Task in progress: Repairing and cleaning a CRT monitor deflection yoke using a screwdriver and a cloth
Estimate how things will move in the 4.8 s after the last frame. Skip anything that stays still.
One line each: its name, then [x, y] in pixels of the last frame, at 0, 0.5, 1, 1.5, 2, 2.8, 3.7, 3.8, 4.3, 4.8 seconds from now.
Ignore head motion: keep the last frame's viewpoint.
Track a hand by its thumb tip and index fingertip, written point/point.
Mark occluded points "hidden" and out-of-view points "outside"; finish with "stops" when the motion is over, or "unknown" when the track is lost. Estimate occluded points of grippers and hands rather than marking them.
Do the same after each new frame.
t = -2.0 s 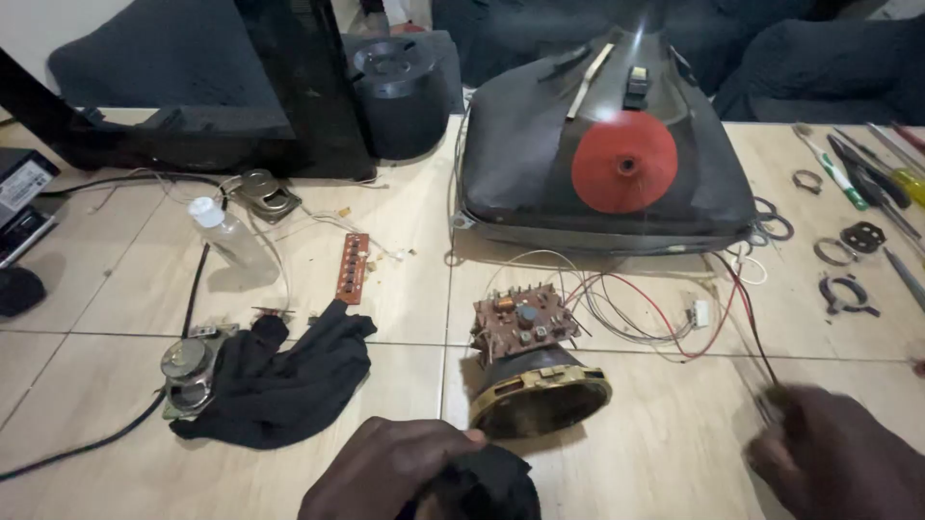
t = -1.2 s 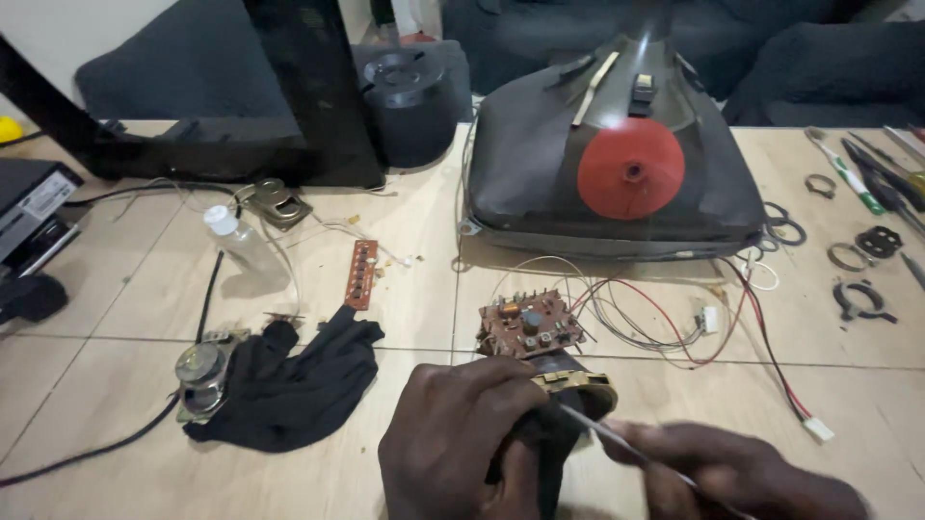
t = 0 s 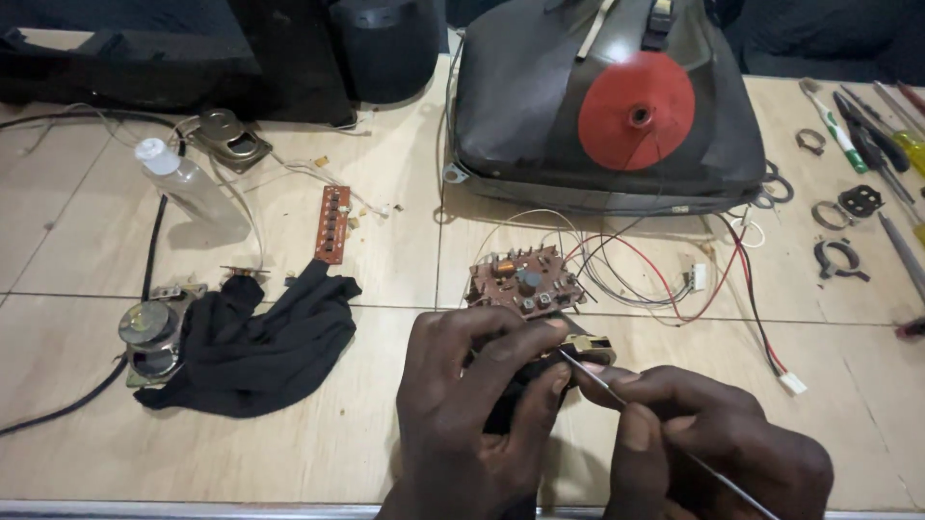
small black cloth rag: [517, 397] [514, 397] [532, 400] [540, 410] [541, 412] [541, 406] [538, 406] [538, 413] [540, 415] [533, 441]
thin metal screwdriver shaft: [668, 438] [665, 433] [672, 433] [663, 423] [667, 424] [666, 435] [616, 448] [640, 436] [622, 447] [661, 457]
left hand: [557, 365]/[558, 322] [550, 360]/[553, 320] [550, 360]/[558, 324] [557, 359]/[562, 322] [552, 355]/[563, 321] [551, 361]/[562, 323] [536, 359]/[559, 321] stops
right hand: [646, 399]/[679, 441] [653, 394]/[706, 432] [649, 387]/[705, 420] [658, 388]/[683, 421] [639, 393]/[694, 445] [694, 433]/[703, 442] [640, 464]/[629, 426] [625, 456]/[646, 447] [624, 410]/[653, 444] [634, 427]/[677, 473]

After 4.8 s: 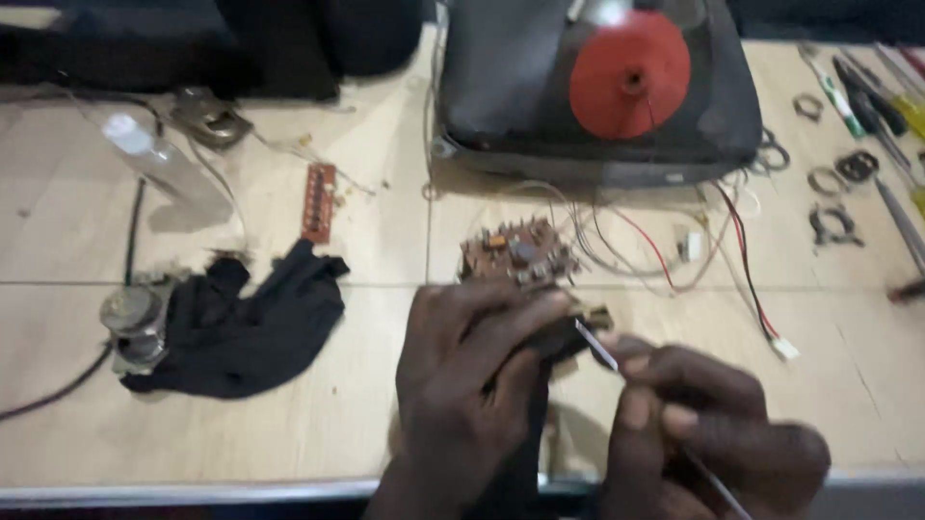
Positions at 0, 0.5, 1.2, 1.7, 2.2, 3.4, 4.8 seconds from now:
deflection yoke with circuit board and wires: [530, 290] [529, 274] [541, 281] [533, 287] [538, 304] [544, 296] [540, 308]
small black cloth rag: [532, 404] [531, 401] [539, 409] [537, 424] [512, 437] [504, 430] [614, 485]
thin metal screwdriver shaft: [662, 417] [639, 415] [635, 434] [703, 457] [788, 441] [664, 370] [731, 343]
left hand: [539, 323]/[563, 291] [537, 322]/[560, 286] [545, 323]/[564, 290] [543, 330]/[560, 288] [459, 386]/[457, 367] [507, 352]/[502, 333] [543, 448]/[528, 431]
right hand: [635, 388]/[678, 433] [619, 388]/[671, 432] [626, 395]/[670, 437] [690, 399]/[731, 441] [780, 404]/[821, 440] [609, 332]/[603, 306] [687, 372]/[638, 347]

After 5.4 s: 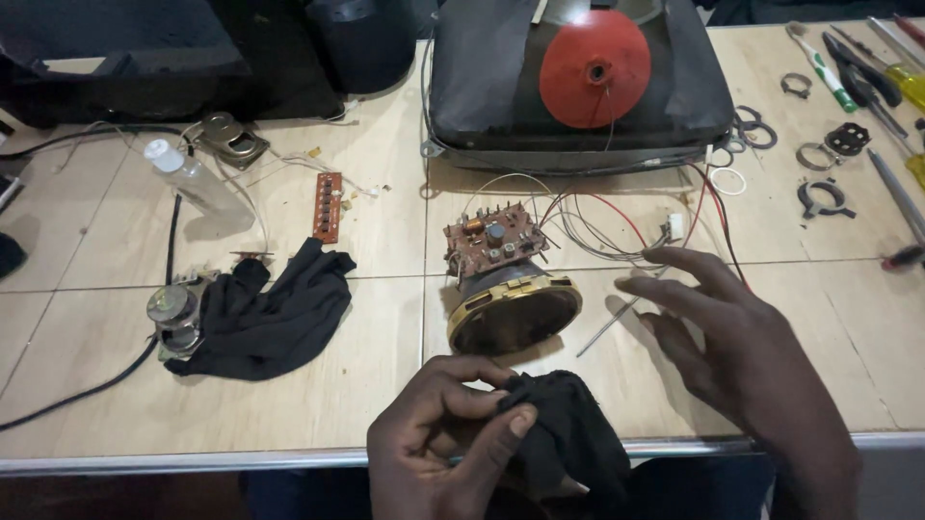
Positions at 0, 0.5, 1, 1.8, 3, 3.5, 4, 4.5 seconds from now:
deflection yoke with circuit board and wires: [507, 283] [507, 283] [509, 284] [508, 270] [492, 263] [488, 261] [483, 264] [479, 263]
small black cloth rag: [571, 433] [614, 457] [638, 411] [603, 357] [631, 345] [593, 320] [584, 319] [575, 315]
left hand: [528, 412]/[498, 428] [542, 402]/[542, 390] [538, 312]/[556, 254] [533, 287]/[551, 260] [505, 212]/[531, 200] [500, 211]/[527, 208] stops
right hand: [655, 321]/[622, 290] [596, 402]/[602, 370] [618, 320]/[631, 305] [604, 298]/[629, 286] [635, 275]/[633, 246] [555, 255]/[569, 236] [552, 248]/[568, 240] [546, 250]/[564, 244]

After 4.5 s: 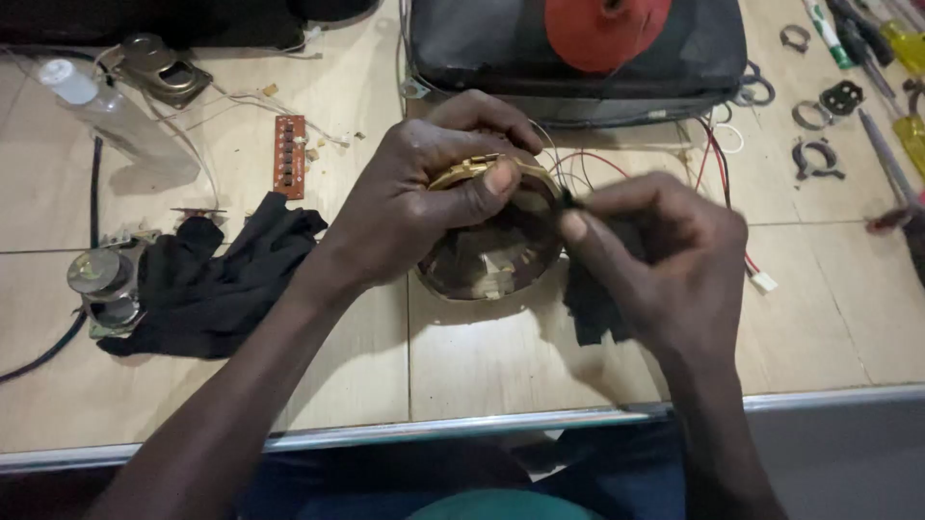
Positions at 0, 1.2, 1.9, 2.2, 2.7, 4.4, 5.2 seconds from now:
deflection yoke with circuit board and wires: [487, 230] [485, 230] [485, 208] stops
small black cloth rag: [596, 289] [576, 247] [632, 277] [636, 276] [599, 291] hidden [606, 254]
left hand: [518, 169]/[549, 171] [531, 215]/[545, 187] [506, 159]/[525, 137] [499, 155]/[522, 128] [489, 152]/[508, 154] [472, 154]/[499, 136] [443, 178]/[487, 113]
right hand: [565, 215]/[584, 208] [531, 186]/[546, 161] [682, 208]/[675, 199] [667, 220]/[657, 216] [610, 229]/[605, 220] outside [552, 196]/[565, 216]

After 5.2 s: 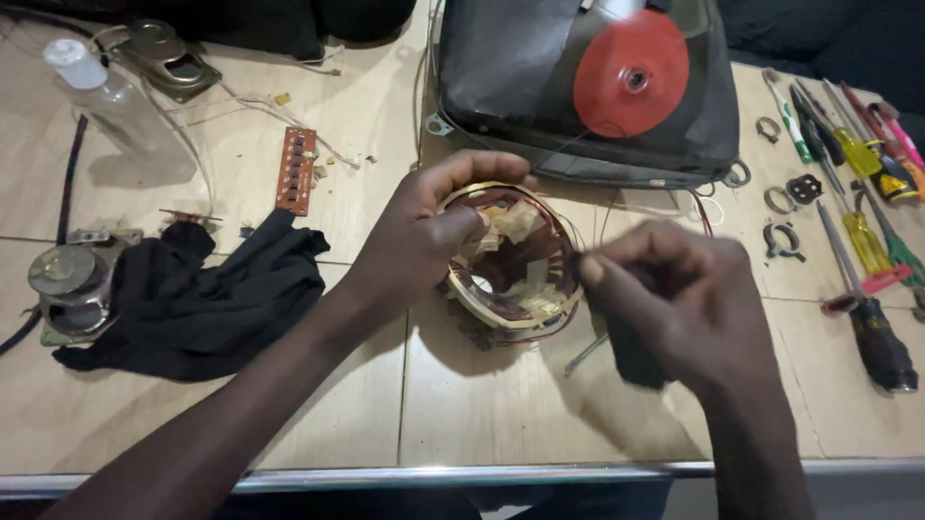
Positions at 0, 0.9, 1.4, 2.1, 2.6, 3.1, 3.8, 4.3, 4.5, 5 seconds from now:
small black cloth rag: [636, 332] [658, 324] [679, 313] [655, 322] [703, 356] [773, 370] [678, 464] [644, 459] [643, 456] [634, 462]
clear plastic bottle with white cap: [123, 114] [123, 114] [123, 114] [131, 126] [125, 151] [567, 484] [611, 435] [636, 391] [645, 399] [661, 396]
left hand: [475, 231]/[526, 175] [489, 218]/[521, 170] [136, 148]/[120, 83] [197, 143]/[85, 94] [128, 145]/[64, 61] [557, 483]/[556, 404] [636, 461]/[601, 375] [645, 413]/[601, 372] [642, 418]/[600, 394] [646, 380]/[584, 369]
right hand: [583, 265]/[592, 286] [619, 205]/[624, 220] [688, 305]/[746, 194] [715, 356]/[713, 350] [829, 399]/[832, 381] [874, 343]/[865, 341] [670, 435]/[649, 362] [654, 405]/[637, 346] [655, 403]/[632, 349] [649, 404]/[624, 350]

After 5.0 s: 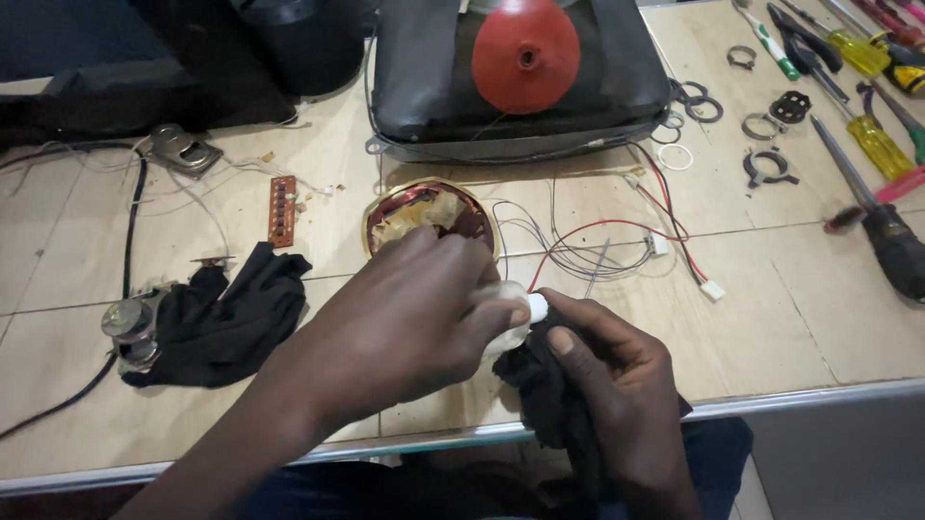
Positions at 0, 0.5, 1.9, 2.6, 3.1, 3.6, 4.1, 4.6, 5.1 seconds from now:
deflection yoke with circuit board and wires: [431, 228] [431, 228] [431, 228] [431, 228] [431, 228] [431, 228] [437, 248] stops
small black cloth rag: [549, 393] [551, 389] [558, 385] [590, 377] [557, 390] [578, 424] [555, 439] [516, 337] [483, 334]
clear plastic bottle with white cap: [499, 315] [458, 354] outside [15, 270] stops
left hand: [522, 311]/[473, 312] [487, 373]/[477, 328] [6, 255]/outside unknown
right hand: [554, 337]/[539, 295] [558, 331]/[535, 302] [581, 290]/[557, 276] [620, 306]/[604, 284] [573, 337]/[538, 325] [589, 370]/[564, 352] [559, 390]/[539, 374] [531, 255]/[489, 236] [506, 300]/[467, 257]

